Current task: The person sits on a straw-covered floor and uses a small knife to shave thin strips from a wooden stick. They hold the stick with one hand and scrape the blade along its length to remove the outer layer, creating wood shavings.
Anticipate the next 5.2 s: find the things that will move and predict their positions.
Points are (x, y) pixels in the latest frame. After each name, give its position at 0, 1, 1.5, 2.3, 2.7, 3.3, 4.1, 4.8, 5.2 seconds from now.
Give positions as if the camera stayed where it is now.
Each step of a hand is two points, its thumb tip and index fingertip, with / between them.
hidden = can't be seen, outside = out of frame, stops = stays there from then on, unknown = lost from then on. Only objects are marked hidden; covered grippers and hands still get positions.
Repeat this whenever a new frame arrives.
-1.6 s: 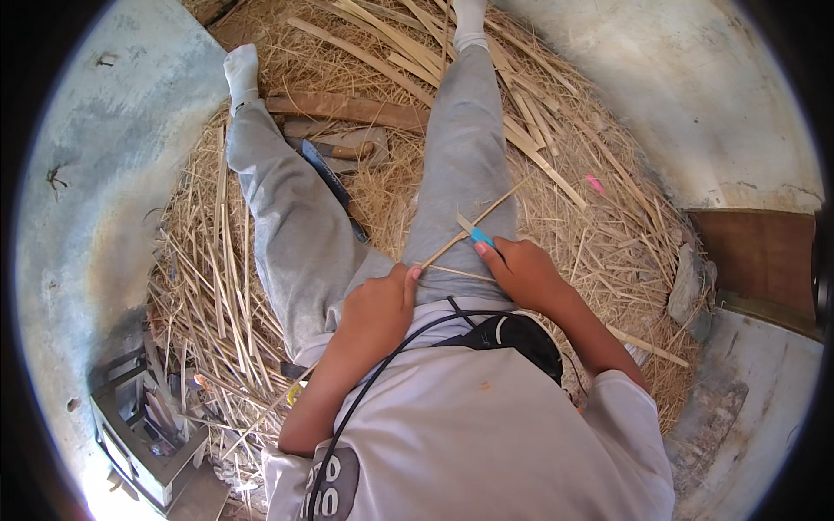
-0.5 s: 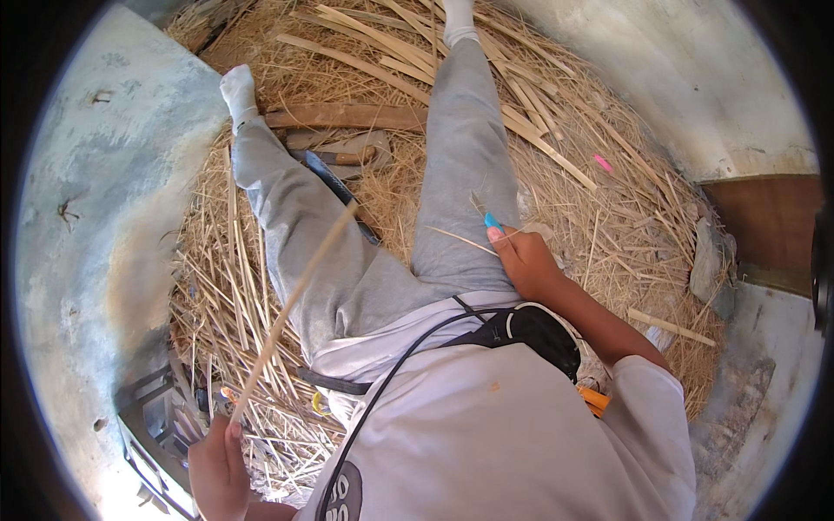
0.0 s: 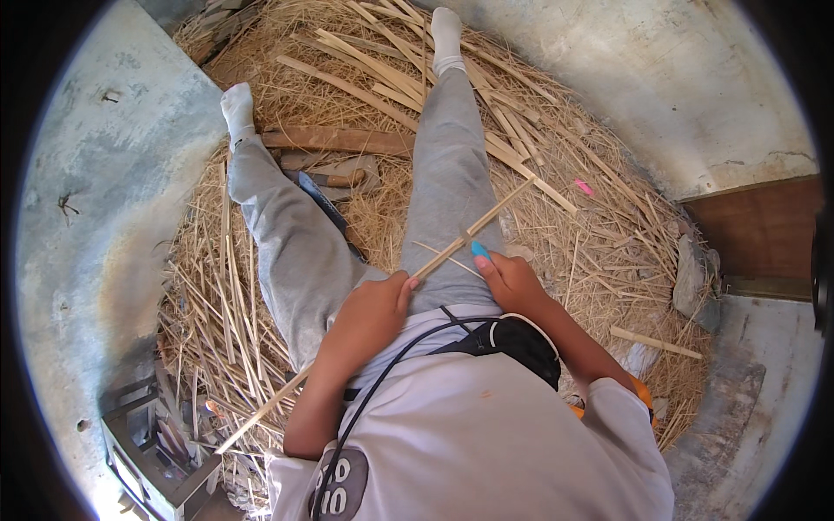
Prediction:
flat bamboo stick: (420, 275) (396, 300) (343, 362) (412, 277) (412, 281) (351, 355) (402, 282) (390, 307) (319, 369)
left hand: (408, 281)/(400, 292) (385, 312)/(375, 325) (313, 392)/(303, 403) (406, 285)/(393, 296) (404, 293)/(392, 305) (332, 373)/(323, 387) (392, 294)/(393, 289) (378, 334)/(375, 321) (290, 401)/(293, 385)
right hand: (478, 261)/(488, 275) (460, 259)/(479, 270) (468, 251)/(483, 267) (485, 256)/(491, 274) (473, 253)/(492, 274) (475, 243)/(490, 270) (470, 263)/(487, 278) (469, 258)/(485, 277) (475, 247)/(487, 267)

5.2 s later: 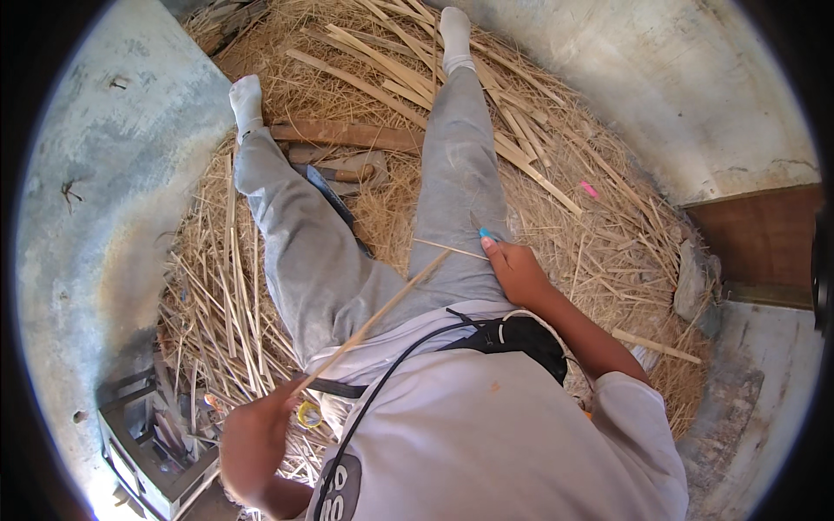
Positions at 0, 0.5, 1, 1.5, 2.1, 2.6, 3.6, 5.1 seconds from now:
flat bamboo stick: (326, 363) (418, 275) (386, 308) (352, 346) (298, 332) (401, 267) (394, 285) (404, 286)
blue utility knife: (486, 236) (484, 245) (478, 241) (476, 240) (487, 232) (481, 241) (465, 244) (480, 238)
left hand: (296, 396)/(299, 380) (408, 285)/(402, 289) (378, 318)/(368, 327) (336, 362)/(332, 372) (257, 393)/(268, 401) (388, 276)/(383, 289) (388, 292)/(376, 309) (395, 300)/(382, 311)
right hand: (484, 244)/(494, 264) (483, 256)/(492, 268) (477, 249)/(493, 267) (473, 249)/(489, 266) (484, 240)/(492, 263) (478, 249)/(489, 266) (464, 253)/(485, 270) (478, 249)/(488, 265)

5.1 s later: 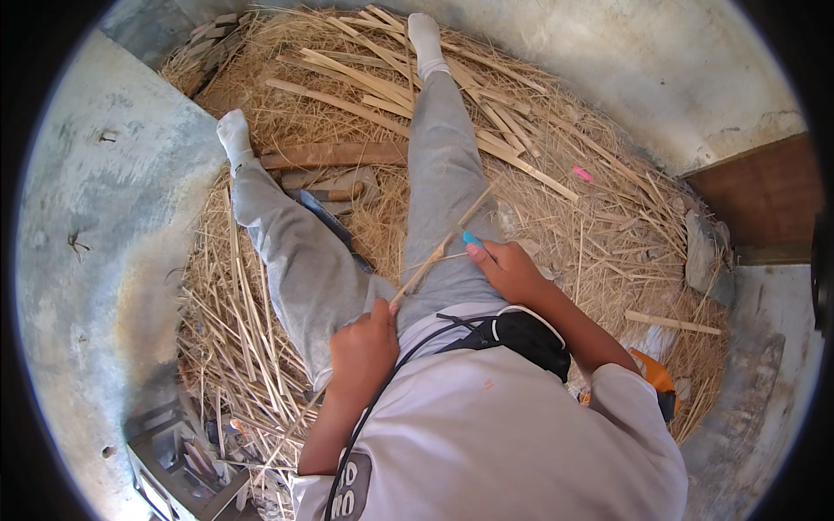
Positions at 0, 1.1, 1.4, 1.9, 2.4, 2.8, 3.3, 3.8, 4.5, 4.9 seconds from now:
flat bamboo stick: (400, 296) (378, 327) (349, 362) (389, 298) (402, 300) (380, 329) (316, 340) (404, 286) (394, 312) (355, 362)
blue utility knife: (470, 240) (461, 245) (466, 238) (467, 242) (468, 248) (465, 247) (474, 233) (466, 247) (460, 257) (471, 239)
left hand: (393, 310)/(382, 322) (371, 345)/(358, 356) (335, 379)/(326, 394) (380, 309)/(376, 326) (394, 307)/(388, 325) (371, 339)/(367, 357) (306, 361)/(315, 375) (401, 301)/(389, 310) (392, 330)/(380, 339) (344, 383)/(335, 391)
right hand: (468, 250)/(483, 265) (459, 252)/(481, 270) (465, 242)/(484, 265) (467, 253)/(482, 266) (466, 258)/(486, 271) (466, 254)/(485, 270) (475, 245)/(487, 267) (466, 256)/(487, 271) (460, 266)/(484, 275) (473, 242)/(491, 259)

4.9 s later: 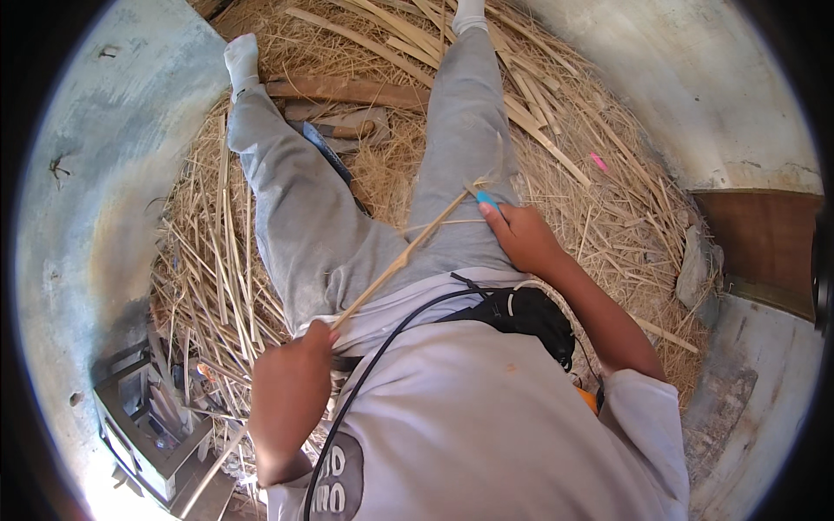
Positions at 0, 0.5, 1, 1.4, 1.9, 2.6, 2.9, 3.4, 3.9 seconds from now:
flat bamboo stick: (344, 317) (352, 257) (410, 232) (398, 244) (377, 270) (293, 288) (406, 241) (408, 246) (368, 294)
blue utility knife: (486, 199) (497, 192) (480, 207) (478, 204) (468, 212) (489, 196) (487, 201) (479, 204) (472, 208)
left hand: (329, 340)/(318, 348) (339, 284)/(331, 291) (383, 265)/(384, 249) (381, 273)/(375, 269) (364, 297)/(356, 295) (268, 346)/(277, 347) (395, 250)/(386, 262) (399, 253)/(389, 267) (357, 310)/(347, 319)
right hand: (489, 202)/(502, 224) (494, 206)/(500, 227) (481, 213)/(500, 235) (478, 212)/(499, 233) (469, 218)/(491, 236) (486, 206)/(489, 219) (488, 211)/(492, 220) (477, 212)/(496, 232) (471, 217)/(491, 233)

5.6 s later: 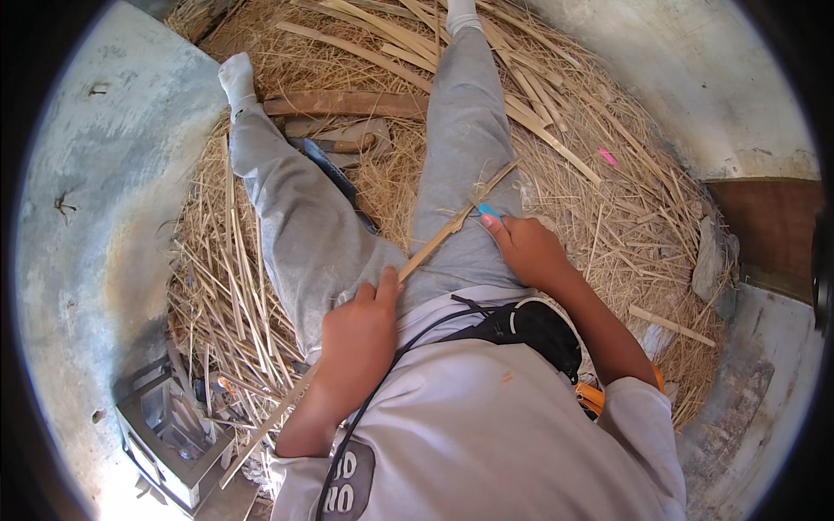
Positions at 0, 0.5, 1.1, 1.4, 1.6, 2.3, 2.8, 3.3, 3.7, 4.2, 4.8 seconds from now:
flat bamboo stick: (404, 272) (352, 343) (372, 280) (395, 272) (404, 273) (409, 270) (405, 277) (353, 351) (188, 304) (242, 256) (249, 256)
blue utility knife: (487, 211) (484, 206) (499, 198) (478, 218) (485, 214) (488, 212) (479, 226) (491, 209) (393, 163) (397, 213) (397, 213)
machete with wooden handle: (328, 145) (328, 145) (328, 145) (328, 145) (328, 145) (328, 145) (328, 145) (328, 145) (328, 145) (328, 145) (326, 119)
left hand: (394, 295)/(390, 274) (337, 365)/(341, 356) (351, 307)/(360, 331) (385, 296)/(378, 314) (399, 296)/(388, 311) (406, 286)/(389, 302) (406, 291)/(386, 305) (343, 374)/(325, 387) (198, 348)/(193, 333) (239, 303)/(232, 285) (266, 298)/(275, 286)
right hand: (486, 219)/(507, 244) (484, 213)/(504, 237) (500, 213)/(512, 206) (477, 239)/(503, 225) (484, 231)/(506, 219) (496, 218)/(510, 230) (479, 236)/(505, 252) (495, 214)/(509, 237) (394, 177)/(423, 177) (356, 182)/(364, 167) (354, 118)/(371, 111)

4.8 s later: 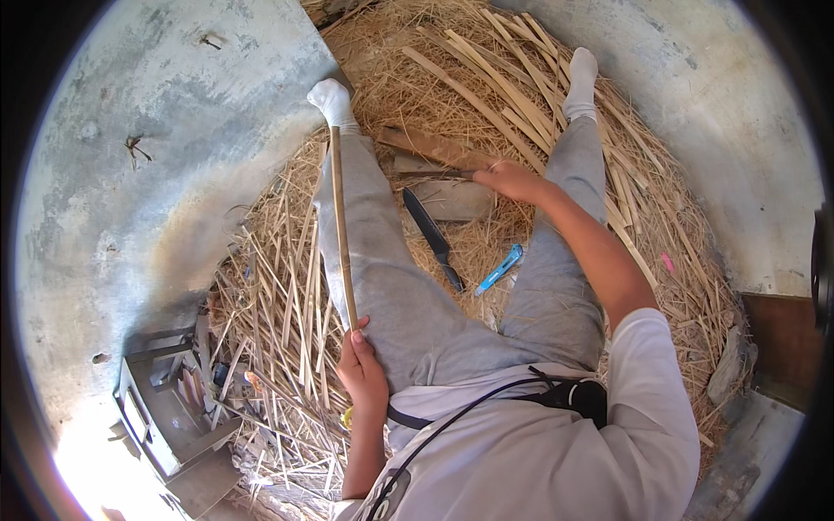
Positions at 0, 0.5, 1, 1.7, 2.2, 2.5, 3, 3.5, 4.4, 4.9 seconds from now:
flat bamboo stick: (348, 287) (385, 249) (382, 326) (361, 363) (298, 309) (308, 325) (404, 126) (480, 92) (455, 74) (459, 57)
machete with wooden handle: (450, 175) (520, 150) (466, 204) (470, 200) (454, 198) (477, 210) (501, 183) (521, 164) (516, 172) (499, 207)
left hand: (359, 334)/(366, 322) (372, 282)/(367, 276) (440, 272)/(438, 262) outside (126, 415)/(120, 374) (33, 280)/(124, 308) unknown
right hand: (475, 181)/(487, 177) (501, 197)/(505, 205) (441, 238)/(442, 248) (432, 218)/(431, 219) (418, 215)/(417, 222) (464, 234)/(477, 248) (482, 225)/(492, 235) (486, 224)/(497, 234) (477, 232)/(481, 239) (478, 236)/(482, 242)

